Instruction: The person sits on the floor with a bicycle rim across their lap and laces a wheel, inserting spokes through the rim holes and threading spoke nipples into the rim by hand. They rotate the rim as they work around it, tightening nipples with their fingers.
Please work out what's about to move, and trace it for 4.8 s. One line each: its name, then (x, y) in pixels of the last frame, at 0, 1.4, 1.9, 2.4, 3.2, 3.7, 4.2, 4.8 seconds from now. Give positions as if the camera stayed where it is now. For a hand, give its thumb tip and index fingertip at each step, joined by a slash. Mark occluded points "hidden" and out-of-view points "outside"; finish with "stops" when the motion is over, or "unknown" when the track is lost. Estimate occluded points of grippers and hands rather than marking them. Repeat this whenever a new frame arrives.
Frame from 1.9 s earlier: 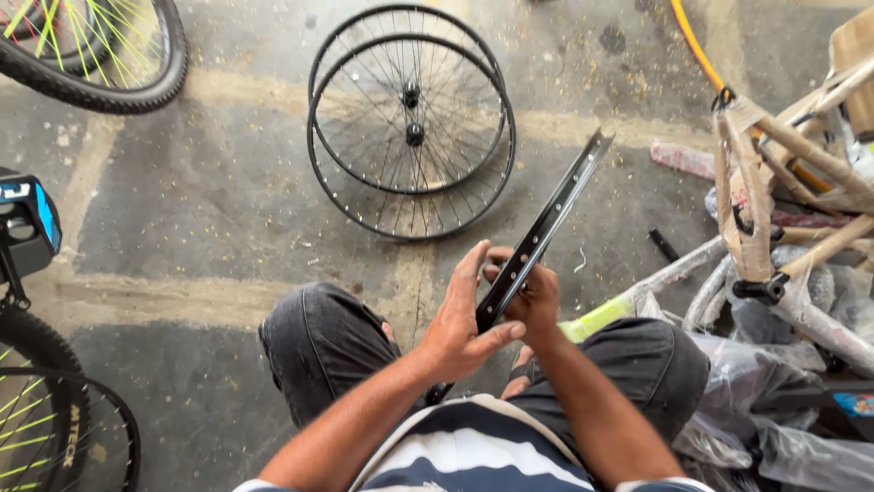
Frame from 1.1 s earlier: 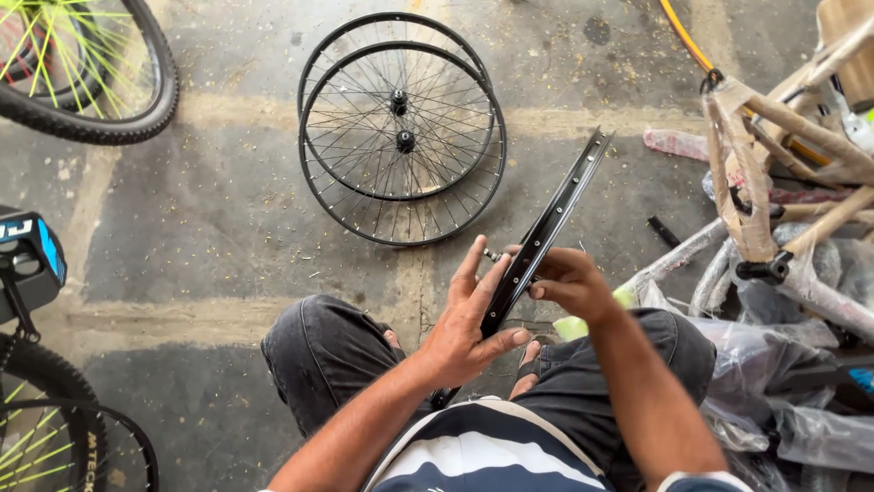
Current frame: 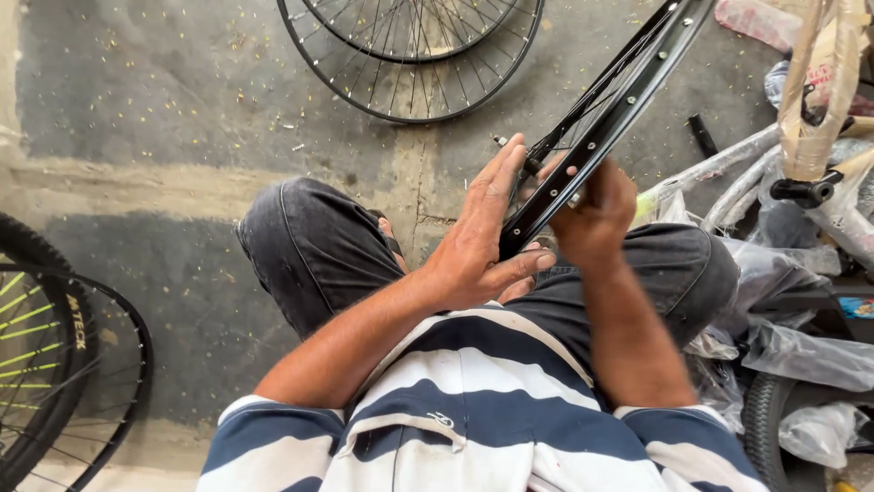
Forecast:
black spoked bicycle wheel: (567, 171) (550, 175) (540, 166) (542, 173) (545, 180) (555, 181) stops
left hand: (550, 262)/(514, 149) (526, 255)/(512, 146) (540, 252)/(498, 131) (538, 260)/(486, 134) (539, 269)/(487, 151) (552, 278)/(502, 154) (555, 274)/(510, 152) (506, 289)/(520, 228)
right hand: (540, 183)/(565, 168) (544, 195)/(533, 169) (517, 201)/(531, 180) (517, 197)/(521, 168) (520, 226)/(507, 191) (534, 216)/(555, 200) (536, 217)/(567, 187) (576, 199)/(594, 164)

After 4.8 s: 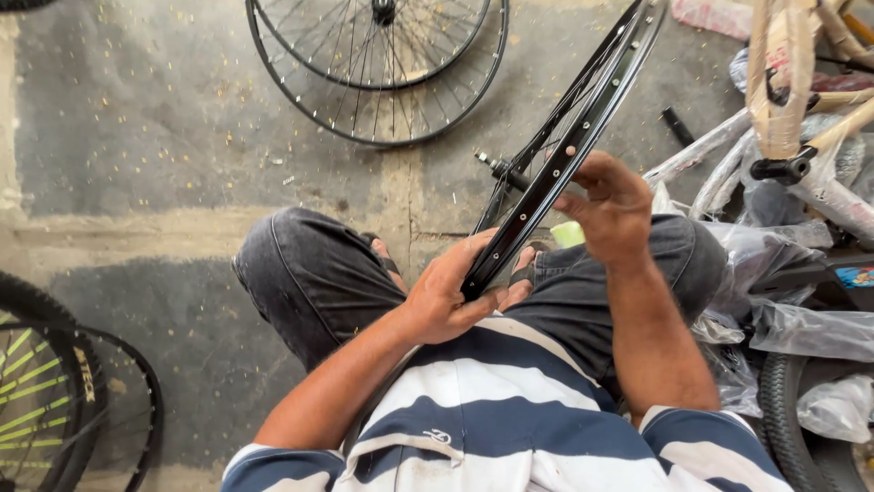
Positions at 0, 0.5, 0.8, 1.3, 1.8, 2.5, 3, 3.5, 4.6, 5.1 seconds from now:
black spoked bicycle wheel: (541, 184) (534, 178) (539, 179) (519, 177) (532, 172) (518, 163) (511, 159) (515, 166) (535, 171) (533, 169)
small metal spoke key: hidden hidden (583, 187) (609, 125) hidden hidden hidden hidden hidden hidden
left hand: (504, 289)/(510, 228) (504, 288)/(501, 229) (506, 286)/(504, 227) (503, 264)/(500, 199) (503, 253)/(520, 161) (516, 233)/(483, 128) (512, 227)/(471, 122) (521, 227)/(477, 125) (544, 244)/(498, 137) (499, 281)/(499, 199)
right hand: (562, 196)/(574, 161) (554, 190)/(552, 139) (533, 167)/(569, 167) (606, 143)/(615, 133) (530, 208)/(538, 186) (514, 177)/(523, 151) (525, 177)/(506, 140) (488, 179)/(486, 138) (551, 198)/(530, 157) (544, 183)/(567, 141)

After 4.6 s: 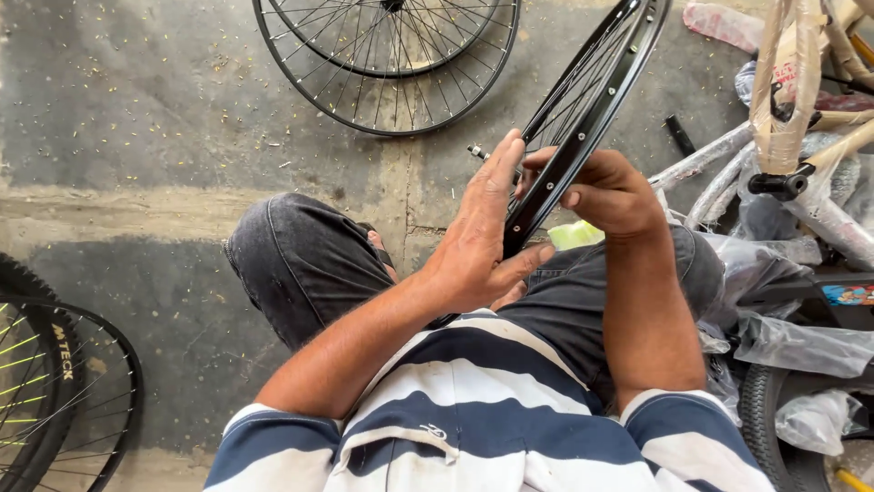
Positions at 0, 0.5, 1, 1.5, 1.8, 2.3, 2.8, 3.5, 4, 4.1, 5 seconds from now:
black spoked bicycle wheel: (544, 175) (541, 172) (539, 178) (523, 167) (521, 163) (513, 156) (517, 166) (529, 165) (535, 168) (531, 168) (529, 172)
left hand: (548, 250)/(510, 139) (499, 285)/(506, 202) (525, 258)/(512, 151) (519, 247)/(485, 135) (519, 243)/(479, 133) (517, 237)/(465, 125) (518, 244)/(473, 134) (529, 254)/(474, 138) (533, 259)/(482, 147) (533, 258)/(480, 147) (515, 276)/(489, 179)
right hand: (557, 203)/(538, 160) (551, 188)/(577, 147) (558, 180)/(546, 160) (541, 189)/(549, 161) (516, 183)/(530, 149) (489, 164)/(486, 141) (511, 200)/(523, 173) (512, 170)/(547, 172) (510, 181)/(512, 162) (526, 197)/(508, 176) (550, 192)/(556, 171)

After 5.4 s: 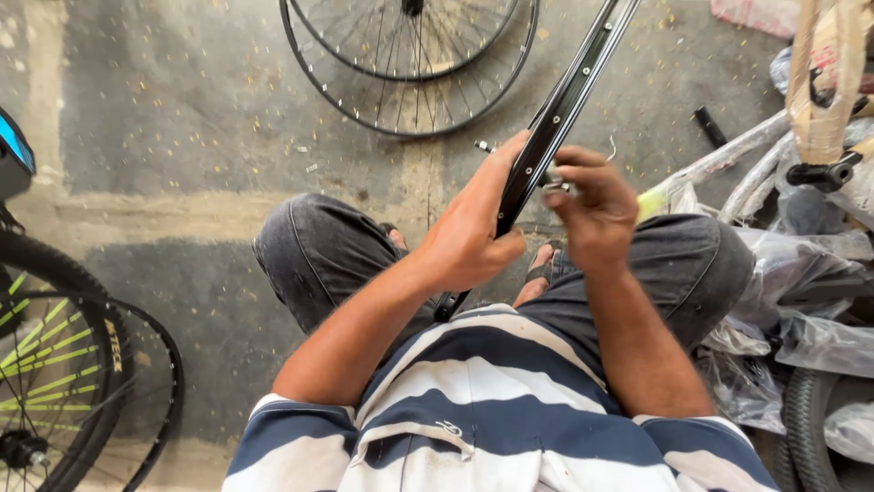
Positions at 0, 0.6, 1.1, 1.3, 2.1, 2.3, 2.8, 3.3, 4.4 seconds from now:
black spoked bicycle wheel: (533, 164) (517, 152) (525, 158) (532, 159) (544, 168) (549, 172) stops
left hand: (506, 235)/(518, 147) (522, 214)/(482, 108) (536, 220)/(481, 108) (537, 226)/(487, 117) (558, 247)/(500, 131) (562, 245)/(506, 133) (557, 246)/(502, 133) (567, 256)/(515, 138) (563, 248)/(510, 134)
right hand: (551, 192)/(567, 173) (513, 167)/(524, 135) (523, 158)/(542, 145) (523, 189)/(535, 162) (540, 202)/(566, 183) (548, 185)/(575, 165) (542, 179)/(561, 159) (583, 197)/(581, 158) (558, 199)/(546, 172)

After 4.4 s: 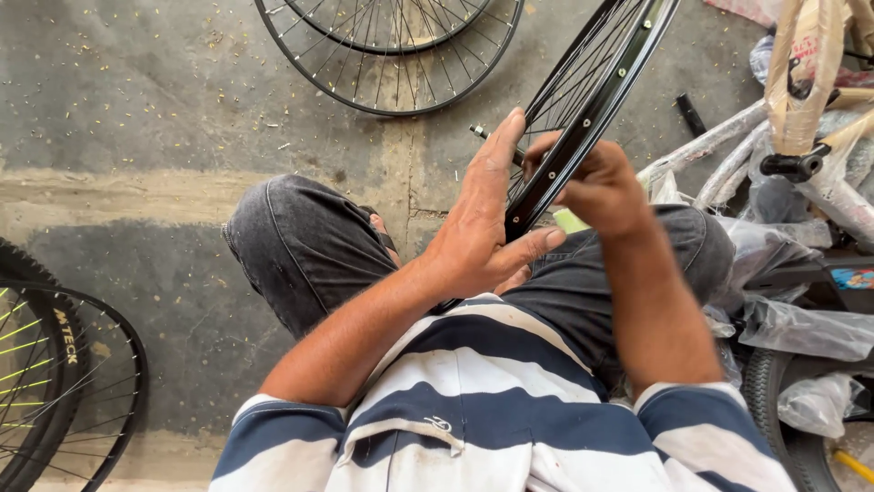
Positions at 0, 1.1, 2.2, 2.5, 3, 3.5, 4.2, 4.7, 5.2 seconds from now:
black spoked bicycle wheel: (548, 159) (529, 153) (535, 157) (535, 155) (538, 160) (546, 153) (524, 146) (538, 154) (531, 157)
left hand: (560, 240)/(510, 120) (536, 227)/(485, 114) (543, 238)/(484, 125) (543, 240)/(485, 126) (550, 244)/(495, 128) (517, 229)/(511, 110) (506, 232)/(485, 109) (532, 245)/(495, 113) (535, 244)/(497, 117)
right hand: (552, 187)/(541, 159) (537, 159)/(517, 144) (513, 174)/(507, 153) (512, 164)/(551, 164) (524, 197)/(515, 159) (520, 159)/(531, 122) (508, 177)/(526, 154) (520, 175)/(545, 143) (506, 157)/(514, 130)

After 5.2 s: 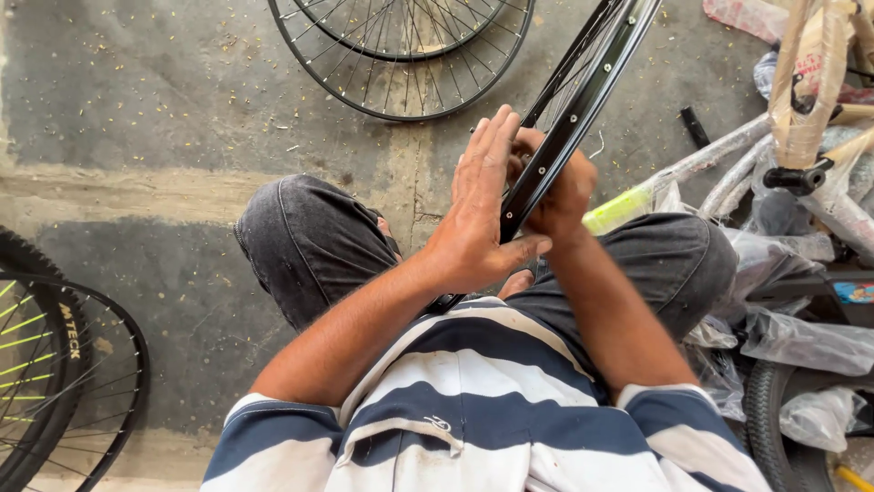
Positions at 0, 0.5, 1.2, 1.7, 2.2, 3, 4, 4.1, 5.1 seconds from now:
black spoked bicycle wheel: (539, 161) (546, 156) (524, 153) (533, 157) (531, 145) (523, 148) (536, 153) stops
left hand: (541, 247)/(508, 121) (506, 269)/(509, 180) (513, 229)/(494, 114) (534, 232)/(488, 117) (545, 223)/(485, 105) (536, 223)/(484, 107) (545, 236)/(487, 121) (547, 239)/(493, 124) (525, 265)/(503, 168)
right hand: (515, 162)/(523, 135) (553, 153)/(582, 147) (558, 151)/(543, 136) (519, 144)/(548, 149) (518, 129)/(526, 112) (556, 154)/(543, 115) (529, 169)/(538, 136) (519, 149)/(562, 141) (536, 181)/(560, 135)

